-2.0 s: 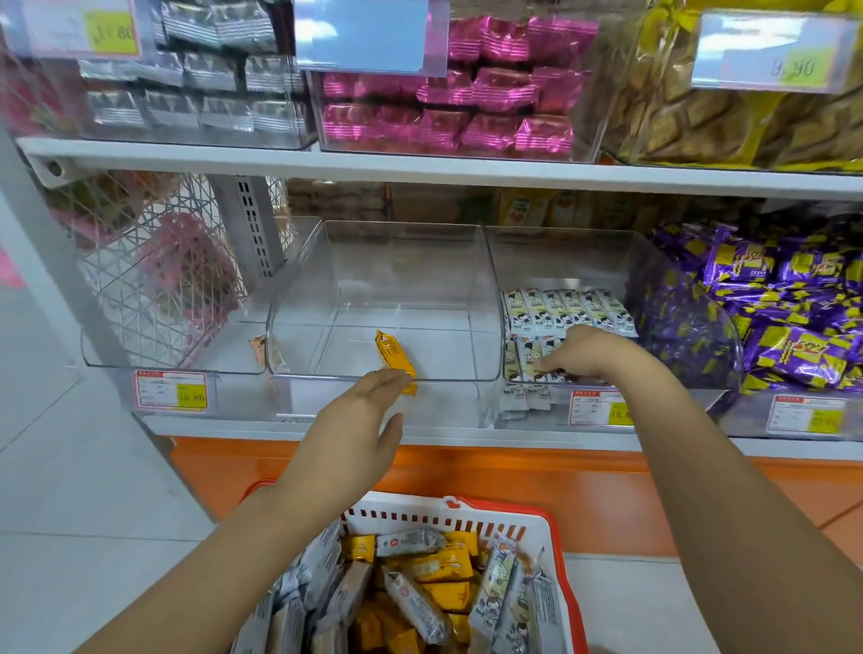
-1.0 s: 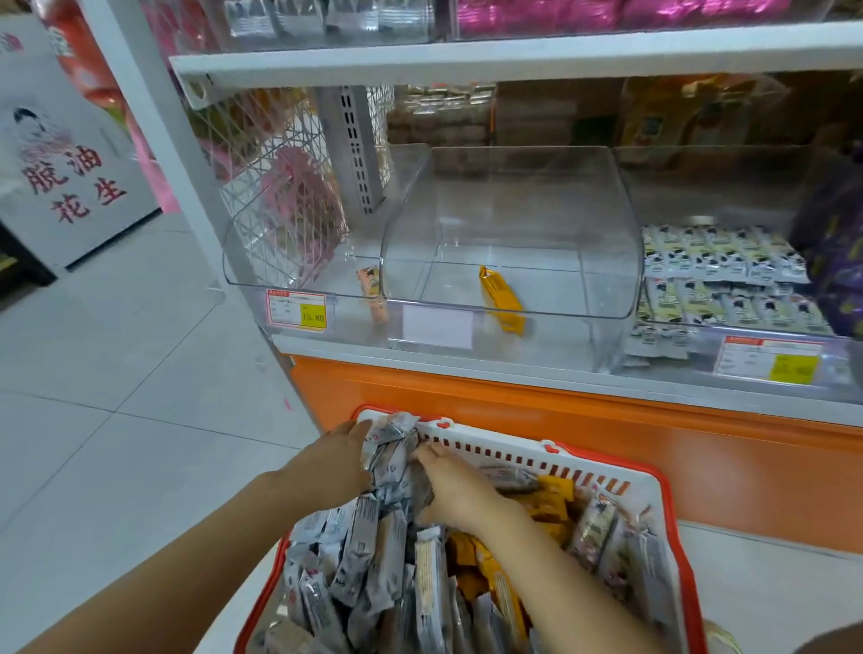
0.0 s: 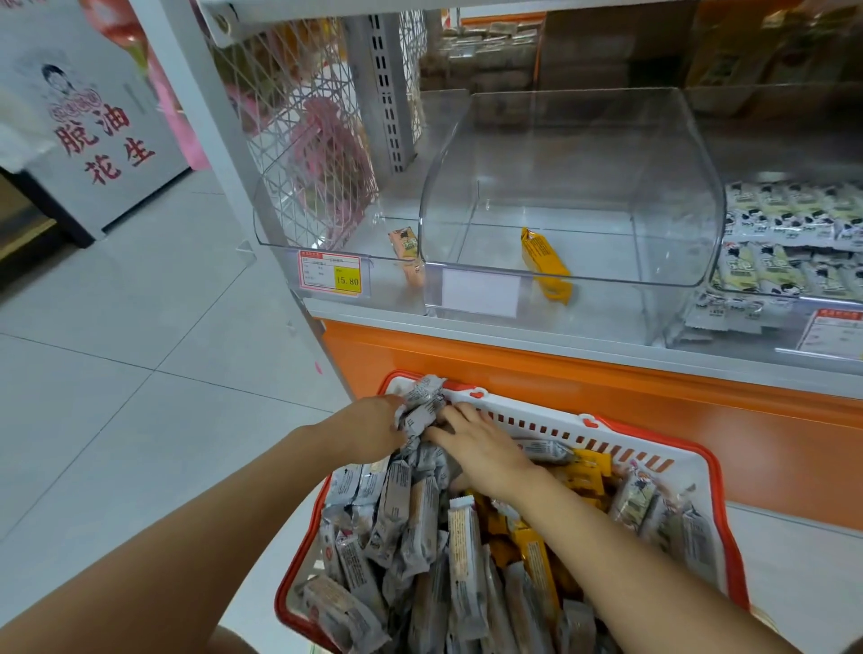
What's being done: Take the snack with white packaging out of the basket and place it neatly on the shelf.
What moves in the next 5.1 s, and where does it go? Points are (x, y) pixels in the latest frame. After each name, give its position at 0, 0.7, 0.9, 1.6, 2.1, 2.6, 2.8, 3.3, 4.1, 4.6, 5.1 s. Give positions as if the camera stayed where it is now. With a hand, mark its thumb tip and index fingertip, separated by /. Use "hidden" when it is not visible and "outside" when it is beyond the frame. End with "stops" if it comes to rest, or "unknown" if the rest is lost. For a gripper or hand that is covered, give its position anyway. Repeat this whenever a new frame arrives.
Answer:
pair of white snack packets: hidden hidden hidden (522, 438) (622, 445) (682, 431) (634, 451) (560, 429) outside outside outside
left hand: (407, 427)/(406, 407) (384, 416)/(370, 407) (378, 416)/(371, 429) (519, 439)/(505, 406) (653, 451)/(619, 399) (630, 429)/(637, 402) (633, 462)/(644, 409) (593, 453)/(576, 418) (573, 310)/(577, 249) (567, 314)/(576, 279) (404, 421)/(392, 420)
right hand: (453, 473)/(424, 422) (452, 480)/(428, 428) (453, 495)/(429, 436) (536, 403)/(514, 412) (637, 420)/(617, 390) (744, 423)/(712, 392) (664, 439)/(655, 389) (589, 429)/(527, 347) (847, 271)/outside outside (513, 384)/(535, 377)

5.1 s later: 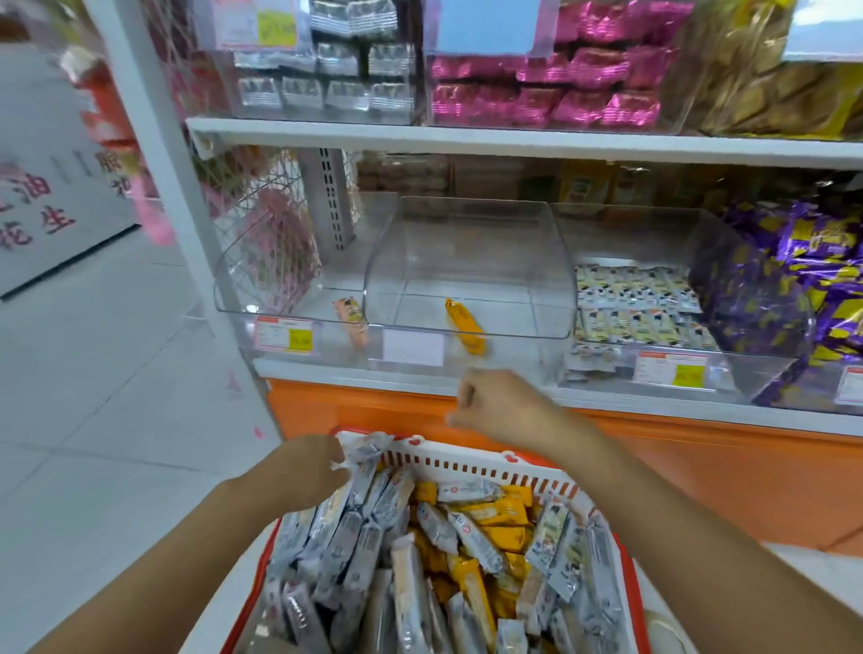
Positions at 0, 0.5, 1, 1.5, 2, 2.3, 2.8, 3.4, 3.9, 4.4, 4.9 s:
pair of white snack packets: hidden hidden (320, 507) (346, 414) (437, 348) (552, 316) (612, 319) (727, 299) (711, 332) stops
left hand: (352, 462)/(340, 464) (284, 511)/(268, 525) (271, 528)/(276, 532) (342, 400)/(361, 431) (445, 330)/(464, 336) (538, 338)/(547, 334) (603, 358)/(603, 351) (528, 355)/(535, 319) (522, 352)/(526, 309) (519, 364)/(524, 313) (462, 386)/(450, 406)
right hand: (444, 418)/(461, 412) (360, 472)/(294, 457) (351, 479)/(303, 477) (377, 446)/(355, 382) (470, 379)/(447, 342) (545, 396)/(556, 323) (588, 373)/(609, 285) (759, 281)/(697, 262) (726, 314)/(670, 319) (710, 328)/(673, 303) (603, 295)/(640, 316)

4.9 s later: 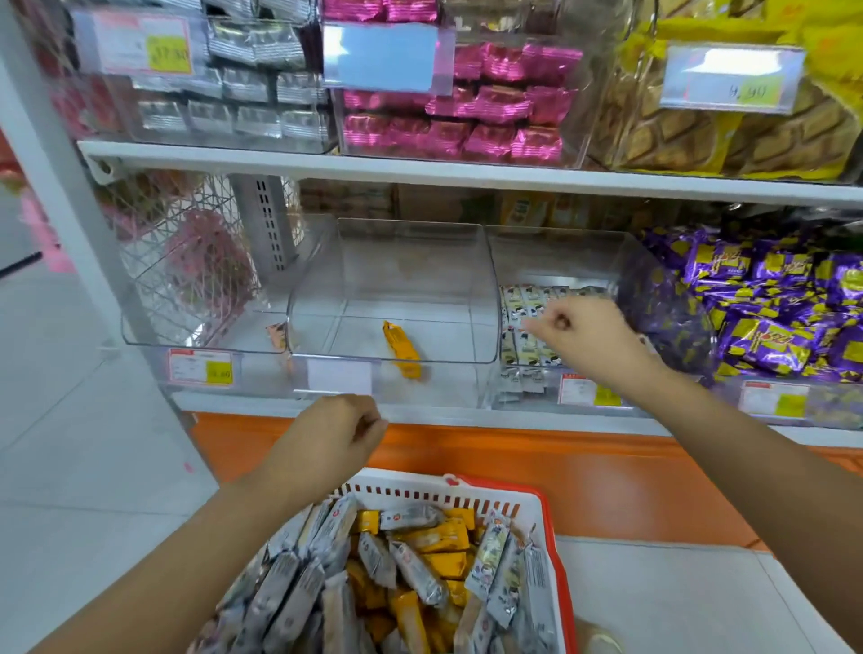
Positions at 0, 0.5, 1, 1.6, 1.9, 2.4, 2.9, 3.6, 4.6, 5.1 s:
pair of white snack packets: hidden hidden hidden (255, 522) (240, 543) (240, 550) (290, 502) (458, 440) (530, 300) (525, 275)
left hand: (386, 415)/(374, 437) (219, 574)/(209, 593) (217, 572)/(212, 579) (206, 579)/(208, 586) (207, 589)/(202, 592) (202, 591)/(192, 602) (257, 521)/(253, 479) (442, 470)/(457, 448) (427, 326)/(429, 302) (404, 363)/(416, 331)
right hand: (522, 319)/(555, 340) (351, 520)/(330, 479) (328, 483)/(286, 461) (263, 531)/(277, 476) (280, 552)/(286, 483) (296, 529)/(264, 488) (314, 503)/(298, 477) (473, 396)/(473, 419) (543, 341)/(538, 279) (514, 289)/(545, 294)

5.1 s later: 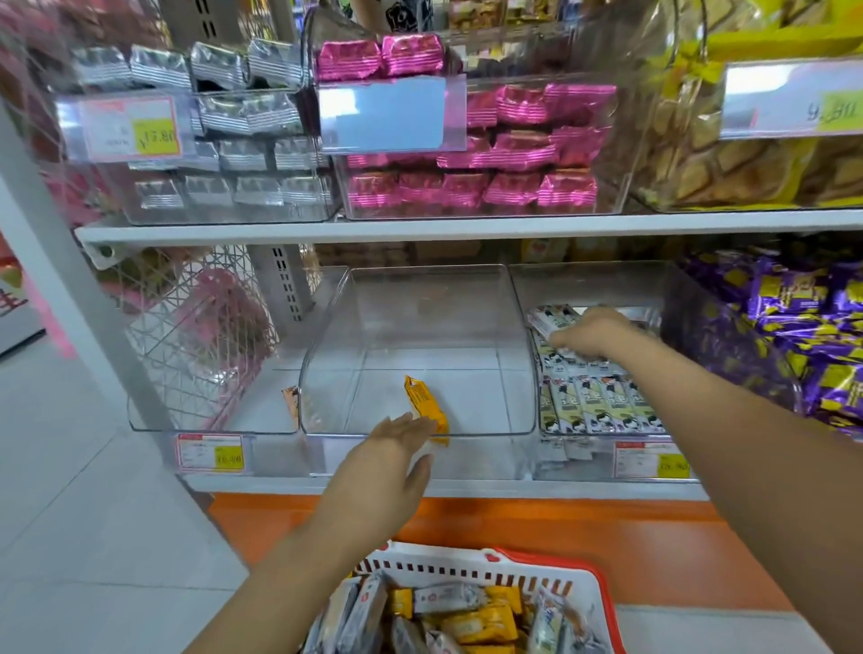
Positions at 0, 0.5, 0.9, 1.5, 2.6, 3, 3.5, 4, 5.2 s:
pair of white snack packets: (557, 322) (550, 341) stops
pair of white snack packets: hidden hidden hidden (270, 637) (367, 615) (428, 588) (466, 565) (481, 534) (598, 338)
left hand: (429, 441)/(440, 400) (413, 468)/(428, 444) (287, 609)/(272, 636) outside (372, 593)/(398, 572) (401, 570)/(420, 555) (452, 536)/(474, 533) (461, 484)/(496, 487) (416, 438)/(434, 414)
right hand: (546, 336)/(582, 342) (553, 333)/(559, 355) (414, 536)/(437, 540) (368, 608)/(314, 613) (403, 609)/(404, 583) (455, 591)/(469, 545) (489, 567)/(509, 537) (521, 545)/(513, 536) (587, 341)/(648, 324)

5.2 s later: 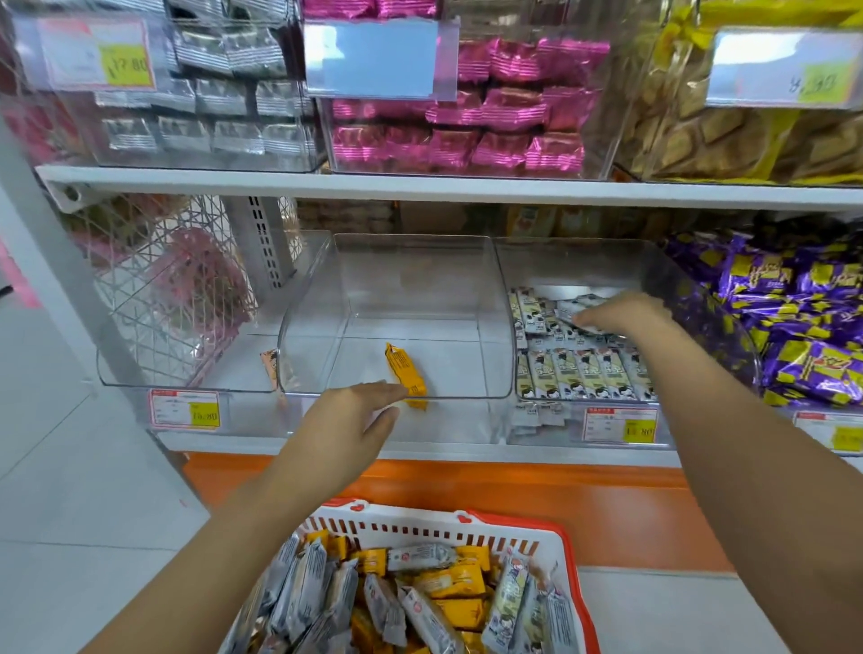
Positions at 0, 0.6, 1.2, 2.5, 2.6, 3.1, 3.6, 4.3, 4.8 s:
pair of white snack packets: (577, 312) (561, 308) (555, 320) hidden hidden hidden hidden hidden hidden
pair of white snack packets: hidden hidden hidden (389, 601) (389, 600) (406, 574) (354, 555) (371, 487) (530, 327)
left hand: (395, 399)/(414, 377) (393, 406)/(414, 371) (349, 477)/(323, 508) (205, 649)/outside (208, 650)/outside (220, 632)/(193, 653) (365, 597)/(355, 585) (373, 512)/(376, 527) (416, 388)/(417, 381)
right hand: (567, 314)/(625, 301) (513, 353)/(519, 286) (510, 356)/(547, 393) (436, 622)/(425, 620) (432, 621)/(426, 637) (420, 601)/(434, 603) (343, 567)/(341, 559) (393, 505)/(383, 454) (513, 383)/(543, 349)

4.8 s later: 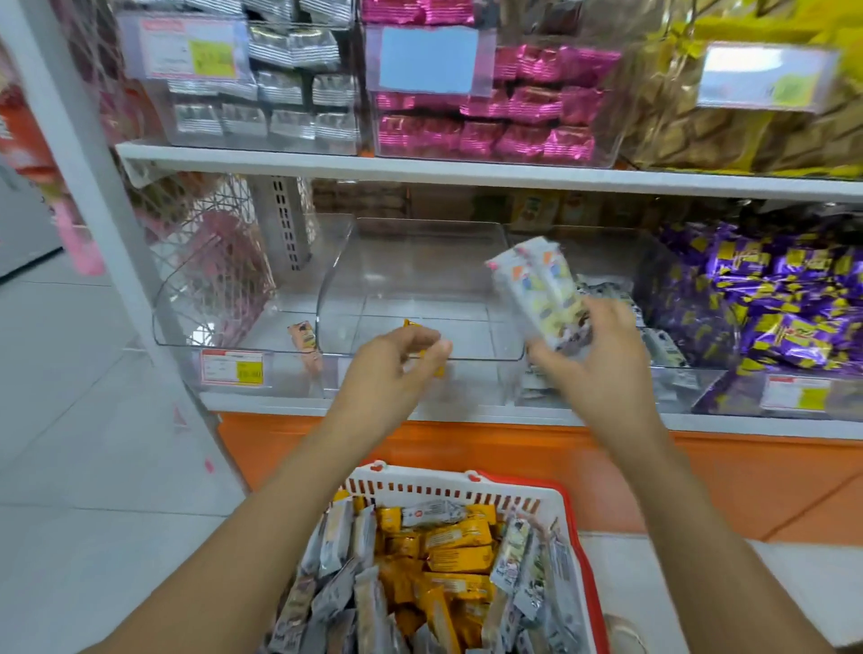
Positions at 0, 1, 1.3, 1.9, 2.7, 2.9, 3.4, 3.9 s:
pair of white snack packets: (542, 294) (597, 285) (592, 283) (602, 293) stops
pair of white snack packets: (520, 564) (520, 564) (520, 564) (520, 564) (525, 547) (525, 543) (478, 520) (482, 416)
left hand: (446, 342)/(444, 340) (431, 368)/(438, 339) (430, 371)/(437, 337) (392, 440)/(378, 467) (370, 602)/(356, 601) (368, 604)/(355, 605) (423, 511)/(419, 529) (488, 393)/(498, 395)
right hand: (528, 341)/(554, 313) (588, 288)/(584, 273) (580, 304)/(570, 279) (531, 353)/(565, 382) (542, 599)/(488, 553) (543, 586)/(494, 550) (483, 537)/(453, 485) (512, 519)/(494, 402)

